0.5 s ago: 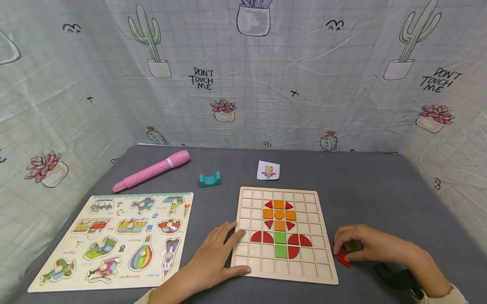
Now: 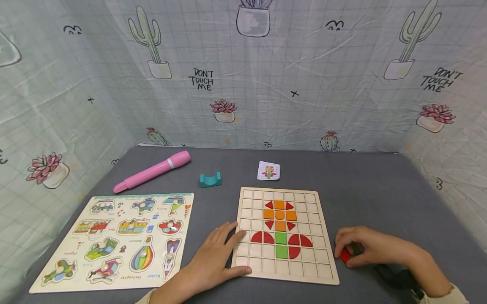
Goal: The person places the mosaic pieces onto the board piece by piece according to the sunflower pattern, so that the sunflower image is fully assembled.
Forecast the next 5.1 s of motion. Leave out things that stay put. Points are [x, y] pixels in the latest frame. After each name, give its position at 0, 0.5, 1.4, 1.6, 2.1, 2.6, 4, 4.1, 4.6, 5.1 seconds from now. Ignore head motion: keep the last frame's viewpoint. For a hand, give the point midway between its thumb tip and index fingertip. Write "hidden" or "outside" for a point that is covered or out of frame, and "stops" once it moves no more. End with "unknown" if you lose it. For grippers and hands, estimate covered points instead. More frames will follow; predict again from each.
red quarter-circle mosaic piece: [345, 256] [342, 250] [306, 248] [295, 252] [276, 249] [271, 251] stops
right hand: [341, 264] [339, 256] [301, 255] [291, 257] [272, 255] [273, 257] [305, 246] [312, 243] [340, 236] [346, 246]

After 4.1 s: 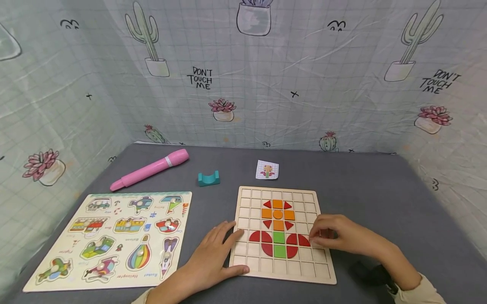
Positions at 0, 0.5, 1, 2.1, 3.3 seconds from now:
green square mosaic piece: [352, 245] [352, 245] [351, 242] [336, 239] [285, 264]
right hand: [311, 243] [338, 236] [344, 246] [330, 243] [282, 272]

